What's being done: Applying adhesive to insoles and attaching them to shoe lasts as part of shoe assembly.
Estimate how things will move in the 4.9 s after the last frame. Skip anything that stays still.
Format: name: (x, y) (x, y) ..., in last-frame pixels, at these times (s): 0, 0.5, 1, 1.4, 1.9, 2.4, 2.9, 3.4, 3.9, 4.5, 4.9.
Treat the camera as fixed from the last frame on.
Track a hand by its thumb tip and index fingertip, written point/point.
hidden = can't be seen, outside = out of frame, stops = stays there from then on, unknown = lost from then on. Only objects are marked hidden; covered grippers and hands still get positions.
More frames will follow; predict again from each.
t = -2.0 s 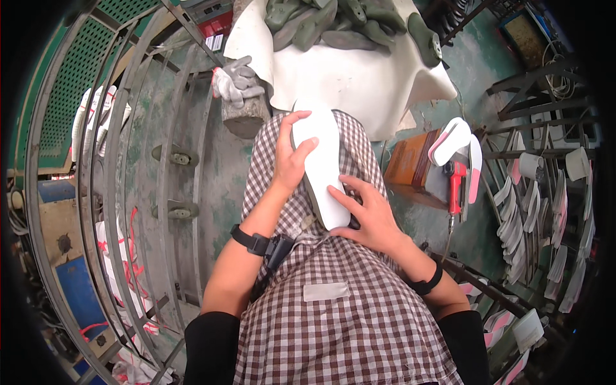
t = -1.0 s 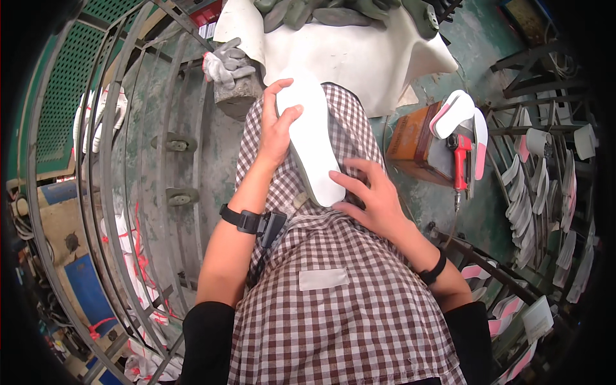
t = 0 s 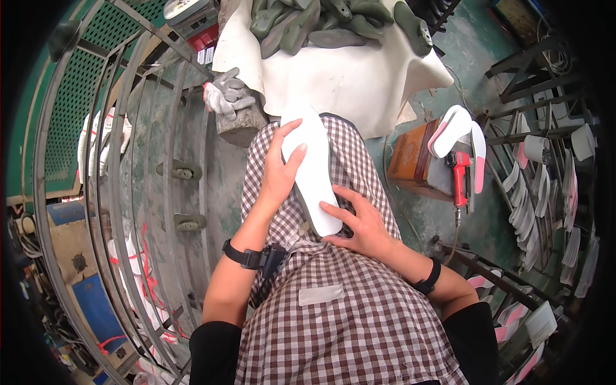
green shoe last: (301, 200) (310, 190) (319, 180) hidden hidden hidden (245, 164) (112, 290) (122, 317) (120, 315) (118, 313)
white insole: (311, 168) (310, 168) (301, 171) (308, 174) (310, 175) (307, 172) (231, 185) hidden hidden hidden hidden
red pneumatic staple gun: (460, 176) (460, 176) (457, 168) (470, 171) (348, 146) (425, 161) (462, 177) stops
left hand: (305, 147)/(298, 122) (312, 166)/(301, 128) (306, 180)/(290, 126) (318, 181)/(295, 123) (319, 183)/(296, 123) (316, 174)/(291, 125) (205, 172)/(182, 149) (122, 285)/(117, 270) (119, 320)/(125, 318) (290, 165)/(279, 136) (277, 181)/(271, 184)
right hand: (329, 239)/(322, 204) (329, 239)/(323, 206) (449, 177)/(463, 169) (463, 175)/(464, 171) (351, 169)/(347, 147) (423, 178)/(424, 167) (406, 152)/(406, 136) (177, 303)/(123, 291) (252, 130)/(235, 110) (391, 43)/(395, 30) (324, 161)/(309, 149)

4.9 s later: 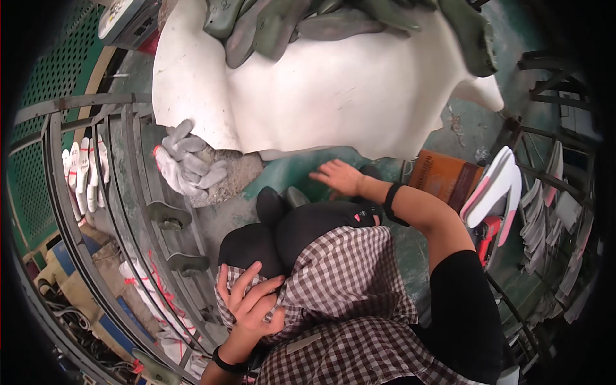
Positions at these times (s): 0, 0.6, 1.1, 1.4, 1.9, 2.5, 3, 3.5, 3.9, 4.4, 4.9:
green shoe last: hidden hidden (308, 186) (401, 153) (323, 318) (311, 294) (300, 290) (322, 296) (326, 302) (330, 308) (305, 316)
white insole: (492, 190) (492, 190) (492, 190) (492, 190) (492, 190) (492, 165) (513, 176) (299, 315) (303, 315) (308, 310) (310, 307)
left hand: (274, 303)/(268, 304) (257, 326)/(250, 327) (260, 312)/(255, 306) (256, 257)/(248, 244) (333, 322)/(320, 260) (262, 272)/(276, 239) (252, 265)/(251, 224) (278, 285)/(254, 240) (290, 285)/(297, 268) (288, 276)/(298, 261) (290, 273)/(298, 257)
right hand: (328, 189)/(310, 177) (305, 213)/(283, 217) (334, 191)/(331, 169) (443, 181)/(460, 160) (338, 296)/(342, 250) (471, 167)/(491, 161) (491, 189)/(511, 175) (313, 328)/(316, 308) (316, 329)/(320, 310) (340, 330)/(327, 321) (348, 341)/(342, 319)

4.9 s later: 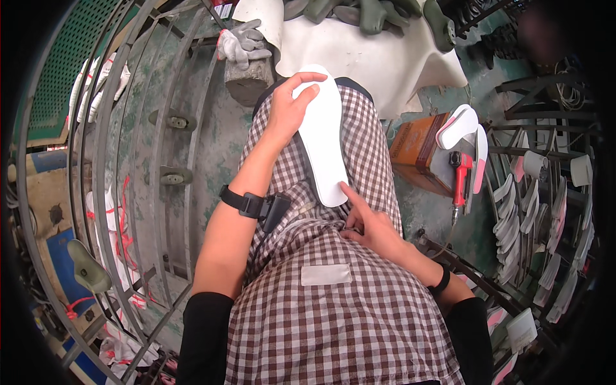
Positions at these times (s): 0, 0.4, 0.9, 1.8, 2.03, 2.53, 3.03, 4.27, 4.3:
red pneumatic staple gun: (461, 176) (461, 176) (461, 176) (457, 168) (471, 169) (369, 116) (359, 212) (463, 184) (463, 184)
green shoe last: (308, 168) (310, 170) (305, 166) (332, 144) (338, 154) (339, 155) (338, 152) (193, 158) (195, 162)
white insole: (321, 137) (322, 140) (320, 137) (350, 137) (339, 141) (329, 140) (324, 138) hidden hidden
left hand: (317, 88)/(325, 80) (315, 89)/(323, 81) (316, 91)/(323, 83) (319, 132)/(319, 82) (323, 135)/(323, 84) (324, 136)/(322, 84) (325, 137)/(322, 85) (152, 186)/(133, 115) (155, 190)/(132, 120)
right hand: (343, 235)/(343, 185) (337, 211)/(340, 169) (330, 209)/(330, 172) (448, 184)/(463, 172) (462, 177)/(474, 173) (373, 144)/(373, 120) (383, 212)/(371, 191) (276, 185)/(272, 122) (277, 186)/(277, 121)

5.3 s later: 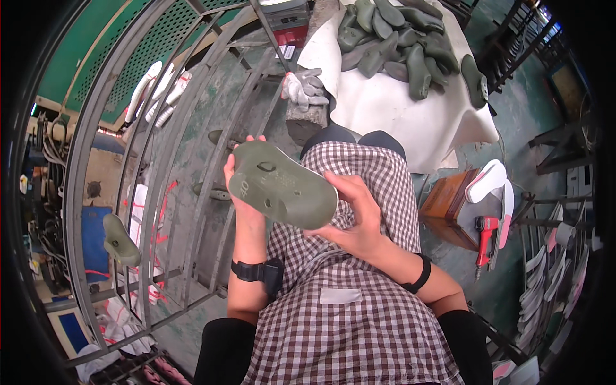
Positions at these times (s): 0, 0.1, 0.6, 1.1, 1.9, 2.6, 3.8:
green shoe last: (283, 185) (287, 181) (287, 182) (304, 190) (348, 169) (395, 158) (328, 174)
white insole: hidden hidden hidden hidden hidden (373, 155) (338, 152)
left hand: (230, 155)/(240, 142) (239, 155)/(252, 142) (225, 147)/(230, 130) (232, 134)/(237, 105) (346, 138)/(328, 97) (331, 120)/(364, 121) (302, 125)/(324, 126)
right hand: (306, 233)/(324, 175) (306, 225)/(330, 167) (323, 246)/(336, 169) (340, 195)/(308, 200) (352, 235)/(369, 183) (403, 180)/(368, 173) (354, 210)/(364, 168)

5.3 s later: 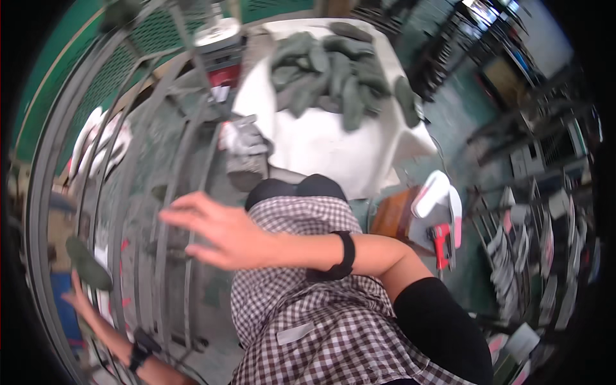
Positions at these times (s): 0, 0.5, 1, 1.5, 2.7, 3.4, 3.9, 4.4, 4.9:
green shoe last: hidden (78, 261) (86, 289) stops
green shoe last: (319, 56) (319, 56) (319, 56) (339, 53) (325, 216) (319, 218) (322, 218) (335, 218) (317, 231)
white insole with pink heel: (455, 216) (455, 216) (455, 216) (455, 216) (455, 216) (463, 220) (440, 204) (408, 198) (327, 223)
left hand: (72, 272)/(69, 275) (143, 226)/(117, 213) (306, 211)/(300, 181) (302, 201)/(296, 175) (321, 220)/(320, 200) (315, 199)/(294, 174) (318, 200)/(298, 176) (319, 193)/(301, 160) (326, 202)/(303, 164)
right hand: (197, 251)/(167, 214) (376, 131)/(383, 125) (335, 98)/(342, 102) (332, 67)/(350, 57) (443, 187)/(461, 159) (456, 233)/(469, 227) (431, 209)/(448, 211) (402, 211)/(423, 201) (317, 243)/(347, 197)

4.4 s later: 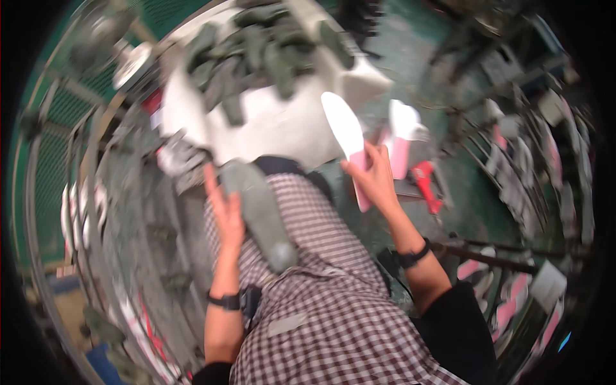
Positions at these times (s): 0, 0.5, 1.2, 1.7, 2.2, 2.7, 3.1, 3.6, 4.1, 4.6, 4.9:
red pneumatic staple gun: (426, 185) (426, 185) (426, 185) (426, 185) (426, 185) (426, 185) (426, 185) (427, 178) (378, 173) (314, 234) (352, 213)
green shoe last: (259, 214) (245, 237) (250, 240) (253, 243) (251, 241) (249, 238) (261, 225) (275, 209) (274, 217) (250, 248) (250, 247)
white insole with pink heel: (350, 146) (269, 214) (266, 203) (267, 208) (267, 209) (266, 211) (249, 212) (254, 213) (258, 213) stops
left hand: (235, 194)/(208, 168) (250, 198)/(211, 170) (241, 178)/(236, 160) (244, 180)/(240, 164) (245, 186)/(242, 167) (247, 189)/(245, 171) (265, 220)/(239, 176) (267, 220)/(241, 175) (267, 219)/(235, 171) stops
right hand: (347, 165)/(369, 142) (265, 241)/(270, 181) (293, 263)/(276, 215) (291, 266)/(278, 226) (291, 267)/(279, 232) (291, 269)/(278, 235) (287, 271)/(274, 238) (422, 192)/(434, 176) (372, 190)/(374, 178) (324, 237)/(305, 221) (359, 222)/(352, 205)

